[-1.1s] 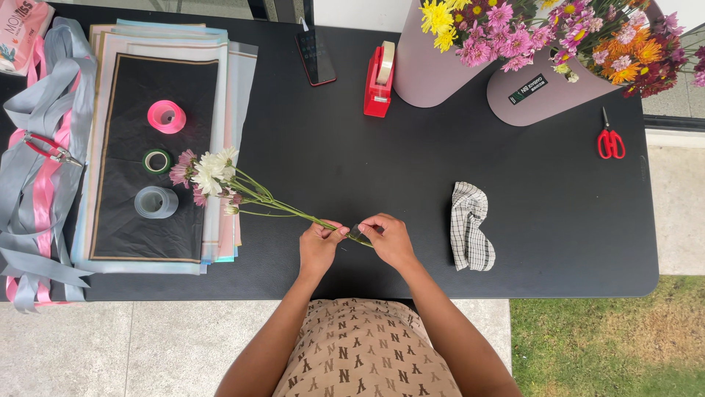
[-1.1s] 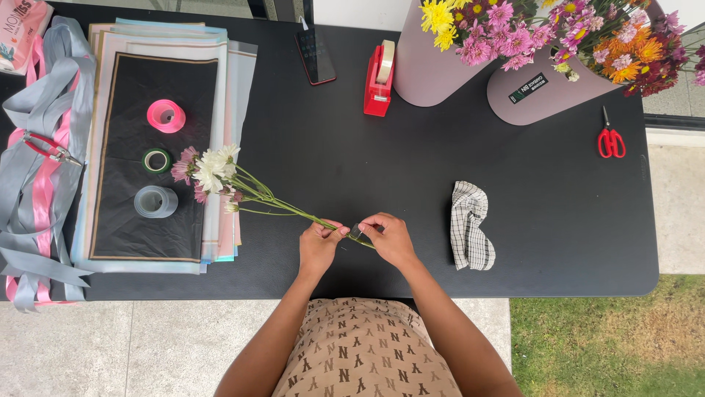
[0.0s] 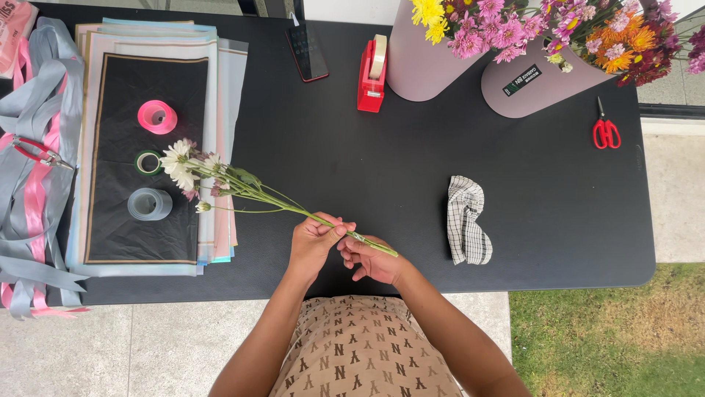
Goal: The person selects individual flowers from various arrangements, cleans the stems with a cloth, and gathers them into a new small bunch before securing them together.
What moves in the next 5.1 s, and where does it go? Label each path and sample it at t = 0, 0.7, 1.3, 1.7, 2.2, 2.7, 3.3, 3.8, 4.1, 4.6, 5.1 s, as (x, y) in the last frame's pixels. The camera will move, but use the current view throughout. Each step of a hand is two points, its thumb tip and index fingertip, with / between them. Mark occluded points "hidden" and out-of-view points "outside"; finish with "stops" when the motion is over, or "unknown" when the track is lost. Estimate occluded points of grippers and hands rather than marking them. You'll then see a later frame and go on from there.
bunch of white and pink flowers: (256, 193) (235, 205) (228, 217) (227, 218) (234, 221) (236, 220) (240, 219) (246, 215) (257, 215) (268, 197) (279, 184)
left hand: (346, 227)/(341, 228) (336, 212)/(332, 212) (332, 209)/(328, 209) (328, 207)/(325, 208) (334, 213)/(331, 213) (335, 213)/(332, 214) (337, 214)/(334, 216) (338, 224)/(335, 225) (342, 234)/(339, 235) (354, 243)/(350, 240) (354, 238)/(350, 234)
right hand: (348, 243)/(342, 248) (348, 227)/(348, 231) (357, 222)/(345, 223) (346, 234)/(352, 219) (343, 223)/(346, 221) (343, 230)/(346, 223) (345, 224)/(348, 223) (346, 227)/(350, 231) (346, 241)/(351, 240) (353, 244)/(351, 252) (351, 248)/(349, 251)

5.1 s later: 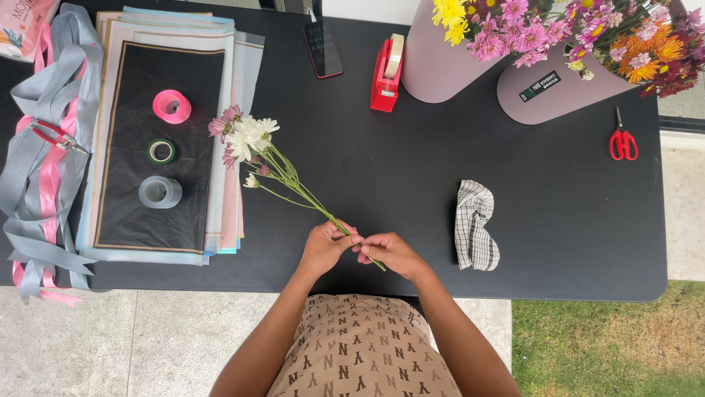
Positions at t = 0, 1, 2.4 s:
bunch of white and pink flowers: (289, 180) (342, 168) (335, 168)
left hand: (360, 238)/(356, 234) (349, 225)/(346, 218) (331, 227)/(322, 218)
right hand: (357, 248)/(354, 251) (338, 248)/(345, 238) (364, 253)/(364, 235)

